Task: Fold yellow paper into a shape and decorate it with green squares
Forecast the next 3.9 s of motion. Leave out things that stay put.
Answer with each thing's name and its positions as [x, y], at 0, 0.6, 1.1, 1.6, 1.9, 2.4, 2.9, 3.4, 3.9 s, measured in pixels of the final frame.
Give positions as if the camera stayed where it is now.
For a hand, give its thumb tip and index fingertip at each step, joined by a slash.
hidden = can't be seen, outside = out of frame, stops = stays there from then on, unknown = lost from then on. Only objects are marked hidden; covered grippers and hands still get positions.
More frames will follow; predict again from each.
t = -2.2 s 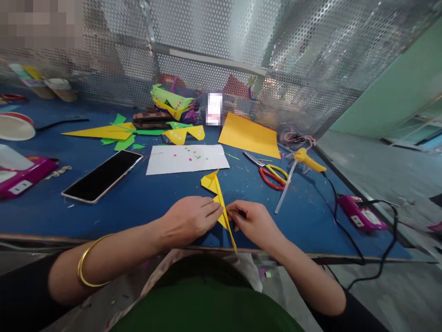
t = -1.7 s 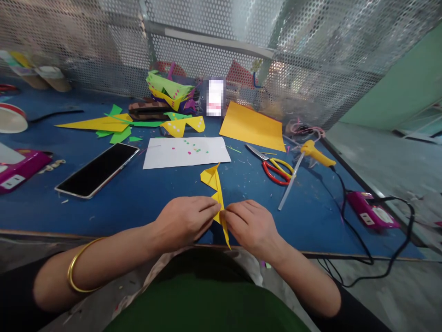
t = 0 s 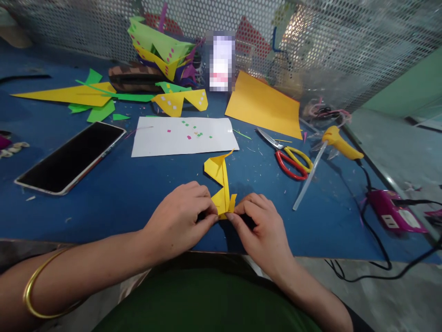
plain yellow folded paper glasses: [222, 186] [223, 186] [223, 189] [222, 188] [222, 188] [221, 186] [219, 188] [220, 188] [228, 170]
left hand: [216, 211]/[214, 219] [215, 211]/[217, 215] [212, 239]/[219, 228] [213, 241]/[228, 222] [217, 247]/[229, 221] [219, 248]/[226, 227] [216, 247]/[215, 235] [212, 233]/[209, 234] [227, 183]/[217, 187]
right hand: [231, 211]/[235, 221] [232, 208]/[233, 209] [239, 229]/[224, 209] [245, 233]/[229, 211] [243, 234]/[228, 211] [235, 245]/[224, 222] [236, 230]/[227, 225] [223, 227]/[218, 224] [244, 185]/[235, 187]

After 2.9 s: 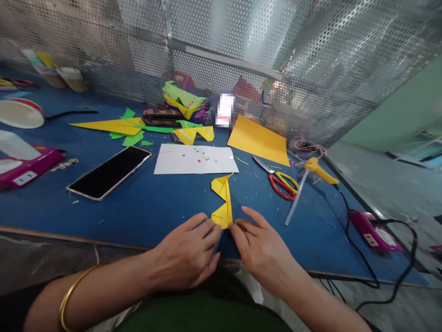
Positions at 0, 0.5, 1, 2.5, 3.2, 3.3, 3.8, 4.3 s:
plain yellow folded paper glasses: [224, 201] [225, 200] [233, 184] [235, 180] [236, 175] [235, 176] [238, 166] [236, 157]
left hand: [221, 251]/[220, 243] [218, 238]/[215, 241] [232, 193]/[224, 197] [225, 164]/[223, 171] [230, 166]/[227, 170] [229, 165]/[226, 169] [221, 154]/[216, 159] [219, 147]/[214, 153]
right hand: [238, 234]/[230, 233] [228, 231]/[223, 232] [244, 194]/[238, 196] [230, 171]/[228, 174] [236, 170]/[239, 176] [235, 168]/[236, 174] [255, 159]/[250, 159] [261, 156]/[256, 150]

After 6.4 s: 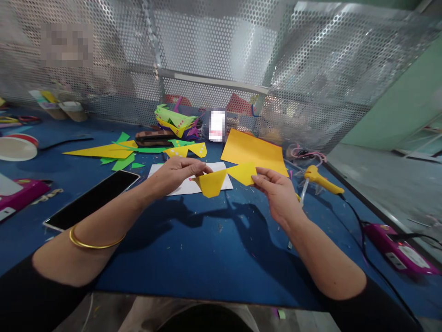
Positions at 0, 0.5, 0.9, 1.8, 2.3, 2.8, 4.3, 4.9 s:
plain yellow folded paper glasses: [227, 174] [222, 178] [217, 181] [183, 185] [188, 191] [190, 191] [197, 210] [195, 208]
yellow hot glue gun: [317, 177] [317, 177] [317, 177] [313, 174] [314, 175] hidden [261, 196] [251, 206]
left hand: [208, 168]/[211, 176] [216, 180]/[215, 174] [211, 180]/[209, 181] [200, 180]/[199, 178] [207, 183]/[203, 184] [206, 179]/[202, 181] [218, 190]/[217, 187] [216, 188]/[215, 186]
right hand: [251, 176]/[254, 170] [240, 181]/[244, 175] [234, 188]/[238, 175] [318, 185]/[315, 182] [318, 182]/[317, 175] unknown

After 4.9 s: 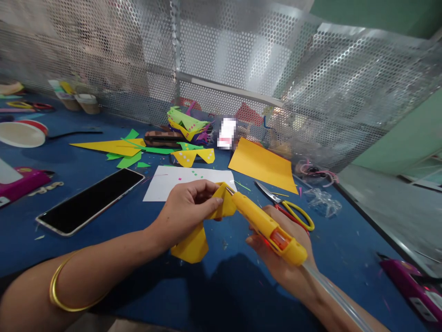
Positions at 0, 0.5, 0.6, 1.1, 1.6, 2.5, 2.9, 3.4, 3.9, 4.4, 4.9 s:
right hand: [245, 233]/[254, 233] [242, 232]/[256, 234] [243, 231]/[257, 235] [246, 231]/[259, 238] [245, 232]/[261, 239] stops

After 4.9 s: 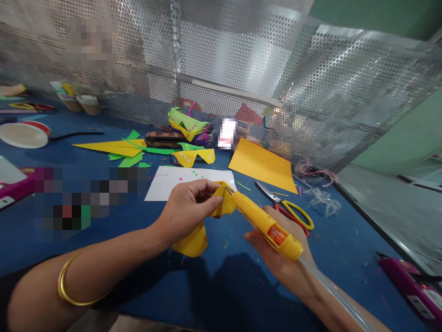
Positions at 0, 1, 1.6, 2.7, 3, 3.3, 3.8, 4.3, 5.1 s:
plain yellow folded paper glasses: [204, 219] [205, 219] [204, 219] [222, 217] [229, 218] [231, 215] [240, 221] [230, 226] [230, 225]
yellow hot glue gun: [266, 225] [266, 225] [265, 225] [316, 195] [324, 191] [323, 190] [329, 197] stops
left hand: [229, 199]/[228, 196] [229, 199]/[228, 195] [229, 196]/[227, 192] [226, 211]/[233, 208] [222, 218]/[236, 213] [221, 213]/[239, 207] [231, 236]/[237, 212] [57, 242]/[61, 203] [95, 223]/[43, 196]

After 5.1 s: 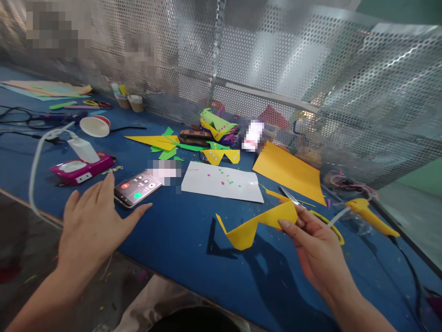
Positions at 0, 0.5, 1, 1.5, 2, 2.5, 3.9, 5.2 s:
plain yellow folded paper glasses: [258, 221] [257, 221] [256, 223] [304, 207] [274, 213] [257, 218] stops
large smartphone with pale case: [143, 184] [143, 188] [161, 200] [161, 200] [161, 200] [161, 200] [186, 212] [171, 193]
left hand: [145, 200]/[114, 173] [148, 199]/[112, 178] [172, 219]/[134, 177] [311, 163]/[315, 157] [282, 221]/[272, 207] [169, 156]/[165, 169] [208, 187]/[204, 178] [170, 211]/[148, 177]
right hand: [279, 217]/[283, 202] [280, 218]/[281, 201] [279, 220]/[279, 202] [293, 214]/[297, 199] [284, 215]/[286, 200] [278, 216]/[280, 201] [282, 214]/[284, 201] [279, 215]/[280, 201]

